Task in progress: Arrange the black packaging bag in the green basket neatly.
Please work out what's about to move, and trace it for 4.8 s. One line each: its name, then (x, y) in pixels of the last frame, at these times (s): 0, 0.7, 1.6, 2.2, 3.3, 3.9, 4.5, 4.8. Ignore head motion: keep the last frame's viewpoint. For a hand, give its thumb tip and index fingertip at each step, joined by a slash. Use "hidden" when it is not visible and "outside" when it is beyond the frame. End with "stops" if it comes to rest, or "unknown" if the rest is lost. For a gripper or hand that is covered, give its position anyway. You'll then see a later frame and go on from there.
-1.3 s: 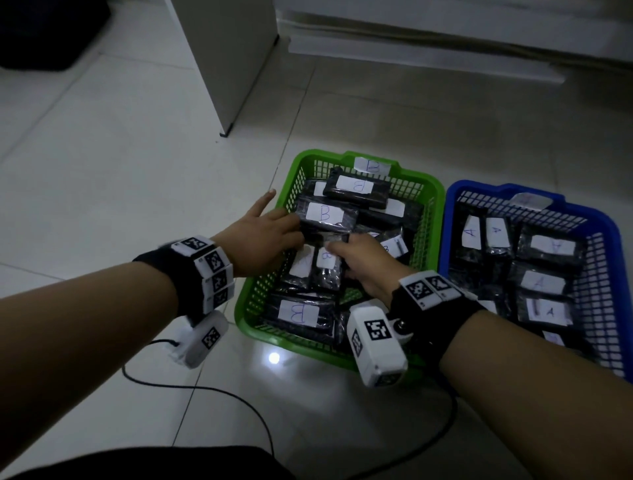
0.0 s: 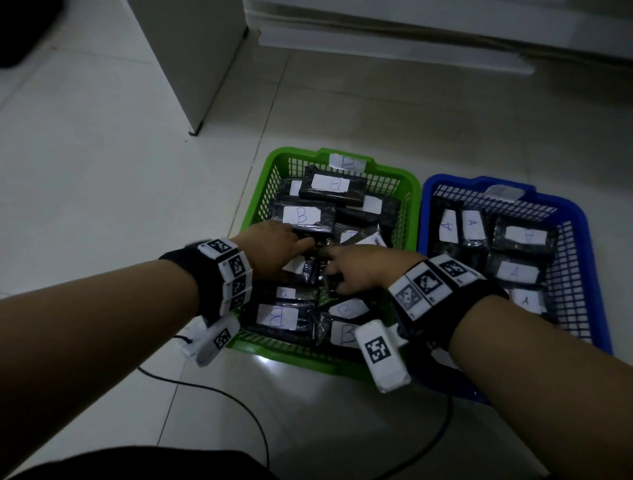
black packet with white B label: (296, 266) (305, 253) (285, 257) stops
black packet with white B label: (326, 267) (324, 267) (308, 278) hidden hidden hidden hidden hidden
black packet with white B label: (280, 318) (280, 318) (280, 307) (285, 294) stops
black packet with barcode B label: (369, 241) (369, 241) (369, 241) (369, 241) (333, 254) (366, 247) (355, 256) (354, 261)
left hand: (298, 277)/(307, 243) (296, 270)/(296, 248) (265, 293)/(269, 286) (281, 294)/(275, 278) (265, 290)/(283, 285) (255, 263)/(277, 247) (287, 245)/(299, 230) (313, 285)/(326, 275)
right hand: (336, 288)/(329, 281) (318, 280)/(314, 272) (304, 295)/(300, 285) (303, 300)/(298, 267) (312, 234)/(318, 232) (305, 246)/(295, 236) (358, 252)/(350, 241) (368, 265)/(349, 235)

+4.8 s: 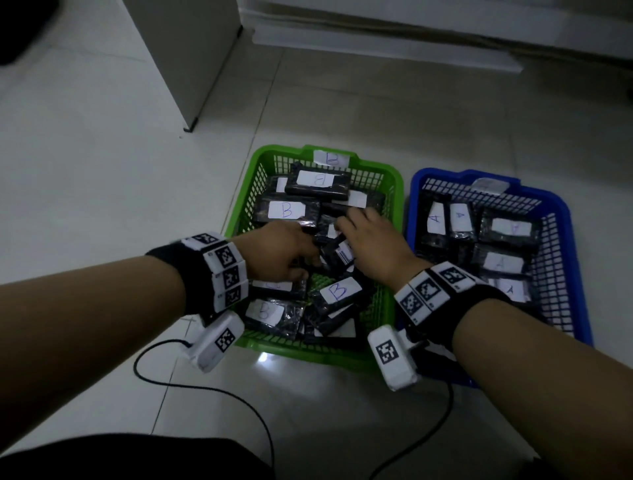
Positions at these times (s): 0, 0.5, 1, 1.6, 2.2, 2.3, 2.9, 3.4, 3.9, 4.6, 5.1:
black packet with white B label: (318, 181) (318, 181) (318, 181) (318, 181) (318, 181) (318, 181) (318, 181) (318, 180) (354, 200) (341, 228) (335, 229)
black packet with barcode B label: (345, 252) (343, 255) (340, 260) (339, 265) (335, 270) (337, 271) (341, 261) stops
left hand: (305, 274)/(317, 266) (292, 267)/(303, 258) (294, 269)/(304, 263) (289, 289)/(305, 285) (280, 287)/(301, 281) (279, 284)/(307, 275) (299, 263)/(323, 248) (281, 227)/(294, 195) (278, 228)/(287, 197) (274, 218)/(282, 201) (268, 234)/(276, 208)
right hand: (359, 256)/(341, 227) (340, 249)/(335, 239) (342, 252)/(336, 244) (337, 324)/(329, 292) (338, 294)/(334, 283) (341, 290)/(332, 272) (319, 300)/(331, 271) (335, 216)/(332, 206) (381, 197)/(376, 175) (360, 241)/(347, 223) (333, 216)/(326, 190)

